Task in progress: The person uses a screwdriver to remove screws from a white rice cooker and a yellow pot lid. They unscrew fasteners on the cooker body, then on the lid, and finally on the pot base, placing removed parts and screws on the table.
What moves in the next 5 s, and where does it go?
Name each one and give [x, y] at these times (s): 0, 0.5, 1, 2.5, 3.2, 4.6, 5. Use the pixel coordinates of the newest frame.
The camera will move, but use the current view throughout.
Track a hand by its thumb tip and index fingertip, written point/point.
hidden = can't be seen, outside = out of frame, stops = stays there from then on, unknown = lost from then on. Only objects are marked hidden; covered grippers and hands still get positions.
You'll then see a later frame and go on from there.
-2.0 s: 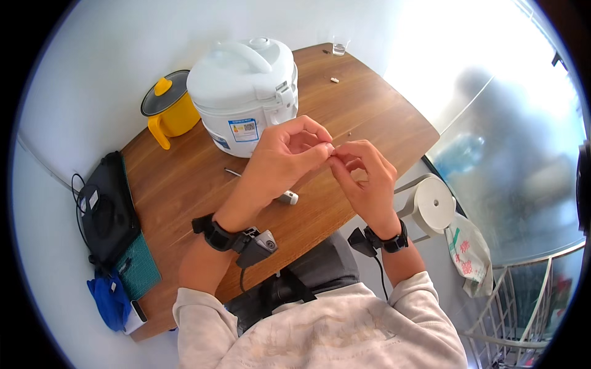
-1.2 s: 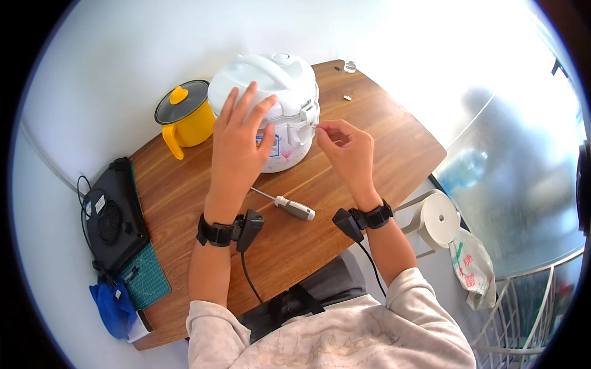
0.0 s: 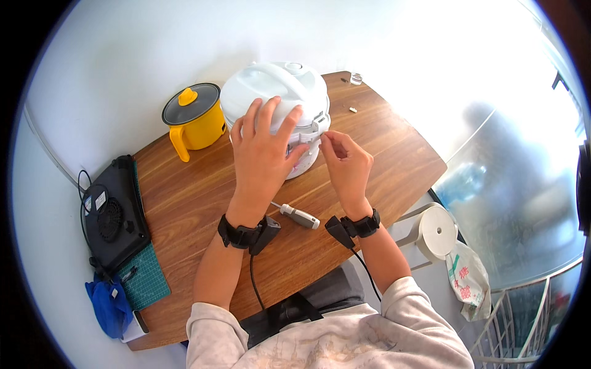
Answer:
gray-handled screwdriver: [288, 210] [288, 210] [288, 210] [288, 210] [287, 210] [372, 173] [373, 166]
right hand: [323, 140]/[326, 135] [322, 137]/[326, 136] [326, 138]/[328, 139] [324, 138]/[328, 135] [293, 218]/[300, 204] [374, 182]/[378, 166] [378, 174]/[379, 159]

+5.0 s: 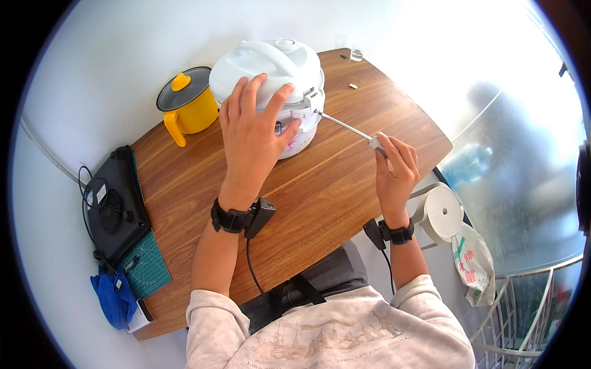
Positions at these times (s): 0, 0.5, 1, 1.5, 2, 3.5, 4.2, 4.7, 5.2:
gray-handled screwdriver: [374, 142] [375, 140] [379, 129] [357, 159] [341, 168] [360, 172] [364, 167] [367, 163] [344, 185]
right hand: [379, 150]/[380, 135] [380, 147]/[380, 132] [383, 138]/[383, 122] [356, 171]/[361, 152] [334, 174]/[334, 178] [361, 184]/[367, 172] [366, 177]/[372, 163] [370, 174]/[375, 157] [343, 193]/[340, 196]

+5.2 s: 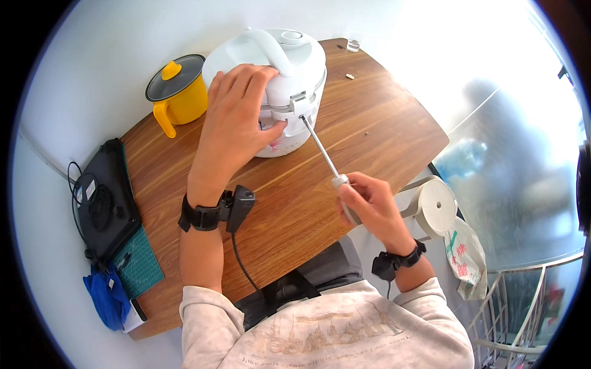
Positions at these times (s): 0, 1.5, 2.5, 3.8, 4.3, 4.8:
gray-handled screwdriver: [340, 181] [364, 160] [368, 152] [358, 171] [360, 166] [360, 164]
right hand: [338, 188]/[334, 191] [365, 170]/[369, 153] [372, 161]/[371, 145] [353, 179]/[355, 172] [353, 172]/[360, 155] [353, 171]/[360, 152]

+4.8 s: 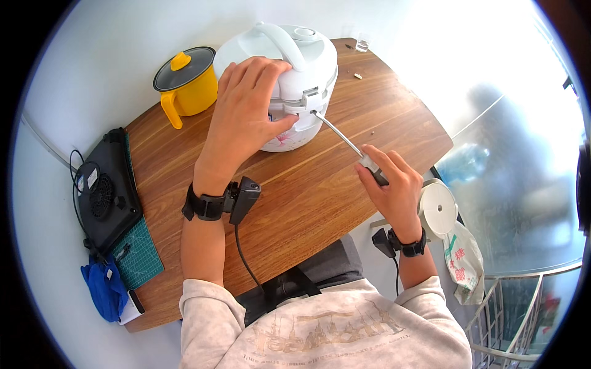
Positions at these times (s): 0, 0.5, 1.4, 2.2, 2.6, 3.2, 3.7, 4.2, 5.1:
gray-handled screwdriver: [366, 161] [366, 160] [351, 177] [370, 164] [363, 160] [364, 152] [360, 157] [341, 162] [358, 161]
right hand: [358, 167]/[366, 149] [360, 167]/[366, 149] [364, 162]/[340, 174] [359, 173]/[363, 159] [361, 166]/[359, 146] [365, 162]/[361, 140] [360, 168]/[358, 148] [359, 149]/[332, 154] [355, 168]/[355, 148]

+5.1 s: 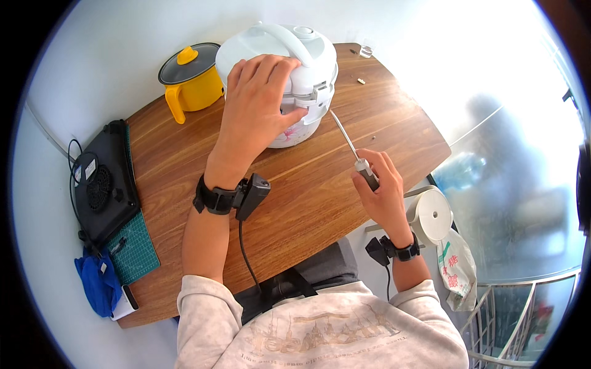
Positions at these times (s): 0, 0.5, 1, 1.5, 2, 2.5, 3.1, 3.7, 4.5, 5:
white rice cooker: [278, 85] [280, 85] [280, 86] [279, 86] [281, 86] [279, 86] [283, 87] [309, 134] [288, 114] [291, 115]
gray-handled screwdriver: [361, 164] [365, 157] [365, 157] [368, 157] [382, 135] [352, 168] [364, 177] [367, 197] [381, 201] [376, 214]
left hand: [300, 109]/[300, 66] [300, 110]/[301, 66] [300, 110]/[302, 68] [301, 111]/[303, 69] [302, 110]/[303, 69] [302, 110]/[303, 69] [294, 106]/[297, 67] [315, 155]/[321, 114] [294, 67]/[290, 57] [296, 62]/[288, 55]
right hand: [358, 171]/[359, 151] [364, 167]/[363, 144] [364, 167]/[361, 142] [368, 166]/[364, 142] [381, 147]/[374, 124] [357, 163]/[336, 160] [369, 171]/[351, 167] [377, 189]/[358, 186] [386, 203]/[373, 191] [382, 217]/[372, 213]

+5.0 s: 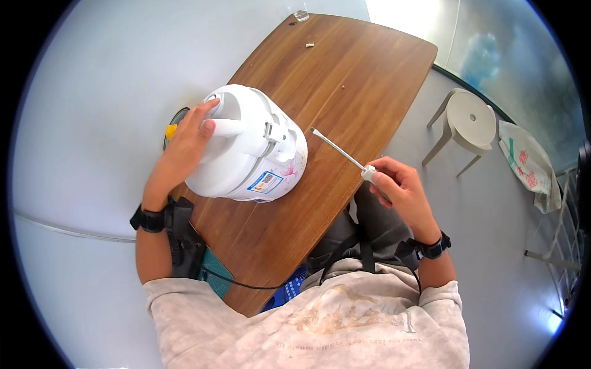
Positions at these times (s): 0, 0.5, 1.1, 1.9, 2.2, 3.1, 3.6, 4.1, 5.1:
gray-handled screwdriver: [368, 173] [362, 160] [352, 148] [363, 159] [355, 155] [354, 154] [354, 129] [348, 107] [348, 107]
left hand: [212, 117]/[216, 102] [220, 96]/[221, 90] [220, 107]/[220, 95] [208, 109]/[212, 109] [209, 110]/[213, 109] [208, 112]/[213, 110] stops
right hand: [373, 174]/[366, 173] [365, 162]/[357, 159] [357, 151]/[346, 146] [365, 170]/[361, 152] [355, 165]/[348, 149] [355, 165]/[346, 148] [358, 139]/[345, 130] [362, 117]/[339, 112] [363, 117]/[332, 110]

